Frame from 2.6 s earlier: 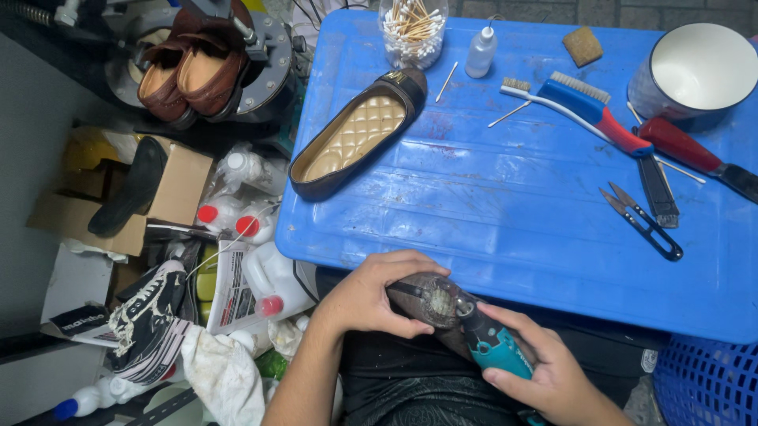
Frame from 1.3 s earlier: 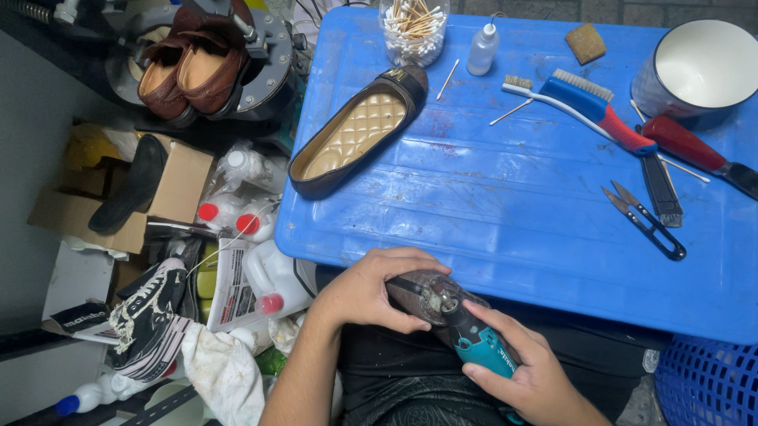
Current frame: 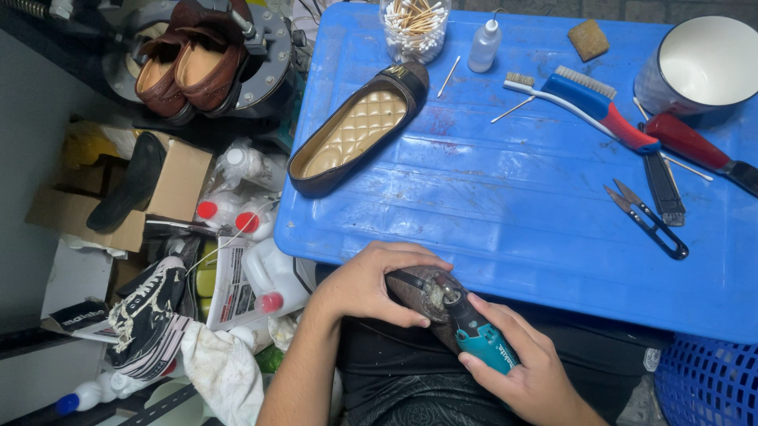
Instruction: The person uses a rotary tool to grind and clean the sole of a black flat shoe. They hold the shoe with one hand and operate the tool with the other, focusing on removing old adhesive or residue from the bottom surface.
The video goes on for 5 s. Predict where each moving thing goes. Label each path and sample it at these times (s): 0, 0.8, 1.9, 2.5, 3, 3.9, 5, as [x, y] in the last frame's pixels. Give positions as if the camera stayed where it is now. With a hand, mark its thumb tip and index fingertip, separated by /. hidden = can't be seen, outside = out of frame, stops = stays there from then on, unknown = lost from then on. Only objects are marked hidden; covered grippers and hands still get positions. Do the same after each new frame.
dark flat shoe with stripped sole: [436, 303] [434, 301] [439, 309] [496, 202] stops
teal and black rotary tool: [483, 341] [483, 340] [497, 346] [530, 316] [510, 293] [507, 299] [507, 300]
left hand: [421, 327]/[446, 269] [421, 326]/[446, 268] [416, 330]/[440, 269] [455, 262]/[446, 200] [457, 263]/[454, 198] [457, 269]/[456, 203] [456, 270]/[457, 205]
right hand: [464, 361]/[470, 297] [461, 362]/[466, 298] [478, 366]/[487, 303] [508, 333]/[515, 269] [496, 313]/[491, 250] [495, 319]/[489, 259] [495, 320]/[489, 260]

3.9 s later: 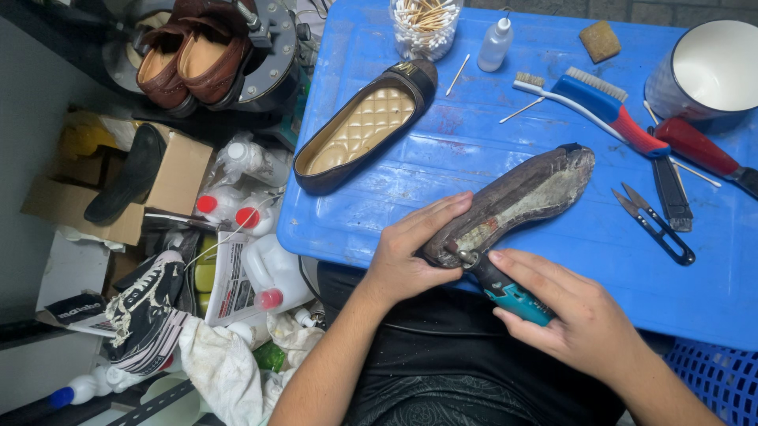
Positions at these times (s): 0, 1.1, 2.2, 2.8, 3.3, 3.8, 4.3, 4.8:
dark flat shoe with stripped sole: [509, 204] [511, 204] [509, 205] [515, 208] [513, 203] [506, 199] [502, 195] [493, 186]
teal and black rotary tool: [515, 297] [515, 298] [513, 299] [589, 299] [553, 296] [543, 299] [533, 299] [525, 293]
left hand: [464, 266]/[467, 200] [463, 266]/[467, 201] [467, 266]/[465, 201] [477, 274]/[483, 221] [473, 281]/[482, 229] [477, 275]/[481, 229] [466, 263]/[468, 220] [472, 264]/[453, 195]
right hand: [502, 316]/[498, 257] [502, 317]/[498, 258] [500, 319]/[494, 261] [587, 311]/[583, 242] [548, 306]/[553, 240] [536, 309]/[543, 244] [525, 312]/[530, 247] [512, 305]/[520, 241]

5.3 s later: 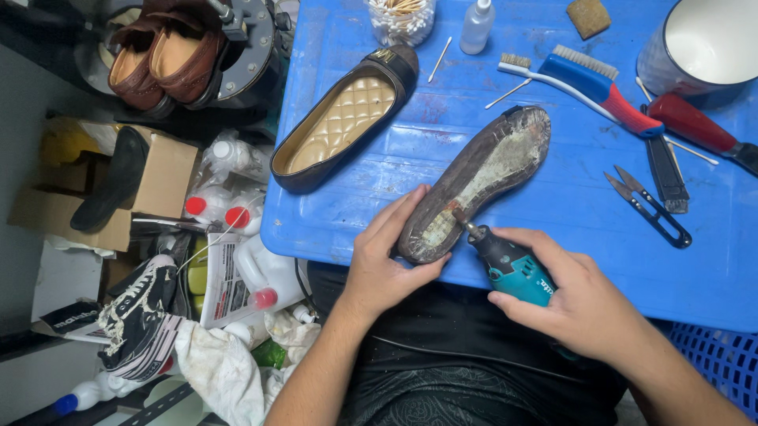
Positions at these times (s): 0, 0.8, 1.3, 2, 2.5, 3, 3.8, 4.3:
dark flat shoe with stripped sole: [477, 181] [477, 181] [474, 182] [452, 269] [454, 295] stops
teal and black rotary tool: [521, 277] [494, 290] [490, 297] [595, 301] [532, 310] [528, 298] [524, 299] [522, 303]
left hand: [447, 257]/[421, 184] [435, 263]/[421, 185] [438, 258]/[414, 181] [399, 253]/[400, 193] [441, 271]/[478, 219] stops
right hand: [499, 302]/[497, 229] [475, 315]/[466, 247] [470, 321]/[463, 256] [573, 322]/[585, 244] [507, 333]/[512, 268] [504, 319]/[507, 257] [500, 320]/[503, 258] [498, 323]/[499, 259]

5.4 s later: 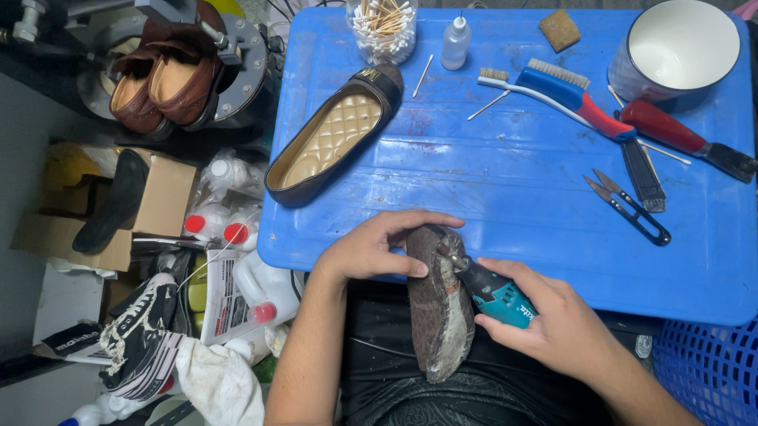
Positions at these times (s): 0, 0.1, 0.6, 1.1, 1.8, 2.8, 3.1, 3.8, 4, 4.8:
dark flat shoe with stripped sole: [441, 303] [440, 303] [440, 301] [434, 254] [467, 233] [471, 223] stops
teal and black rotary tool: [505, 303] [502, 306] [505, 304] [544, 309] [557, 297] [559, 284] [562, 282] [559, 281] [537, 292] [538, 297]
left hand: [421, 276]/[457, 223] [422, 278]/[457, 225] [420, 274]/[457, 224] [420, 196]/[453, 154] [436, 308]/[422, 216] [424, 285]/[435, 208] [424, 285]/[435, 208] [423, 283]/[435, 206] [422, 284]/[434, 205] [436, 283]/[410, 191]
right hand: [483, 324]/[482, 262] [483, 328]/[477, 262] [484, 326]/[481, 261] [525, 315]/[516, 259] [534, 299]/[545, 245] [523, 287]/[546, 234] [524, 282]/[551, 227] [524, 282]/[551, 228] [502, 301]/[523, 246] [504, 309]/[524, 249]

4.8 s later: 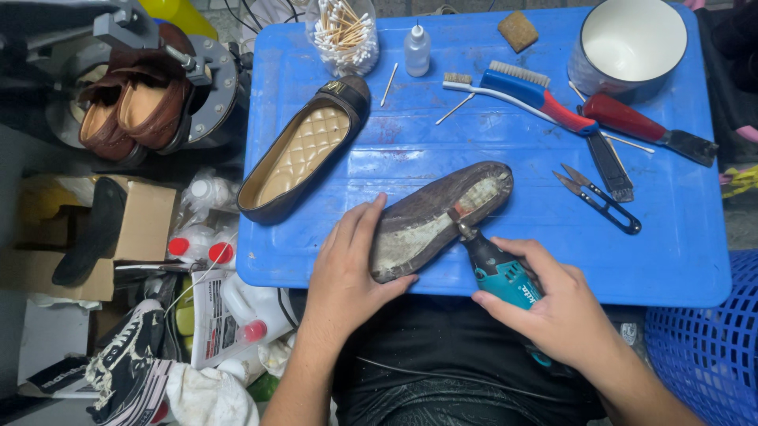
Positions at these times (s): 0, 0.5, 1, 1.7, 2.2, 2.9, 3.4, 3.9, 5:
dark flat shoe with stripped sole: [441, 218] [447, 210] [448, 210] [452, 203] stops
teal and black rotary tool: [510, 286] [506, 283] [499, 287] [502, 293] [484, 293] [479, 294] [474, 297] [475, 293] [516, 300]
left hand: [413, 283]/[380, 194] [437, 278]/[389, 207] [439, 278]/[388, 207] [414, 257]/[386, 212] [415, 256]/[398, 212] [416, 255]/[399, 212] [418, 257]/[401, 212] [417, 255]/[400, 212] [416, 269]/[405, 213]
right hand: [479, 301]/[494, 242] [476, 295]/[492, 243] [470, 298]/[485, 243] [477, 312]/[486, 249] [460, 310]/[470, 250] [454, 311]/[464, 252] [451, 316]/[459, 256] [453, 312]/[460, 252] [490, 320]/[498, 255]

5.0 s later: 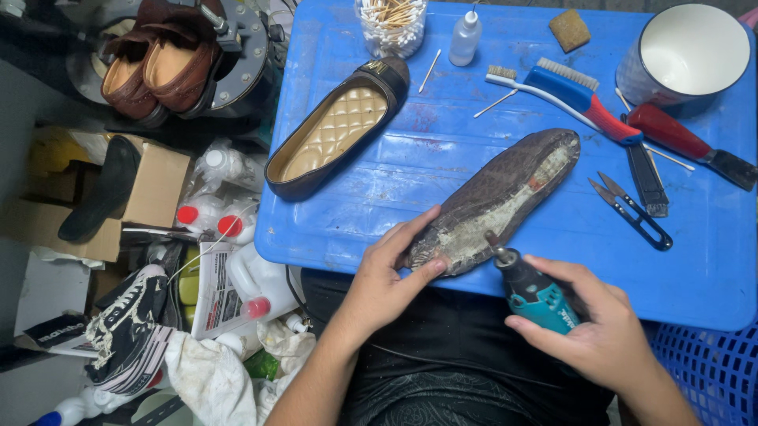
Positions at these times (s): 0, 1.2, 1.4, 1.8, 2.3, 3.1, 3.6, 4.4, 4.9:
dark flat shoe with stripped sole: [495, 201] [509, 200] stops
teal and black rotary tool: [544, 308] [525, 307] [528, 316] [519, 307] [519, 303] [516, 305] [510, 310] [510, 312] [517, 303]
left hand: [444, 266]/[436, 208] [450, 288]/[454, 221] [442, 265]/[442, 208] [450, 281]/[449, 208] [454, 287]/[456, 211] stops
right hand: [514, 325]/[529, 260] [499, 328]/[508, 264] [499, 333]/[508, 270] [492, 324]/[502, 262] [492, 317]/[503, 260] [491, 319]/[503, 262] [483, 327]/[492, 268] [485, 329]/[493, 269] [491, 318]/[502, 258]

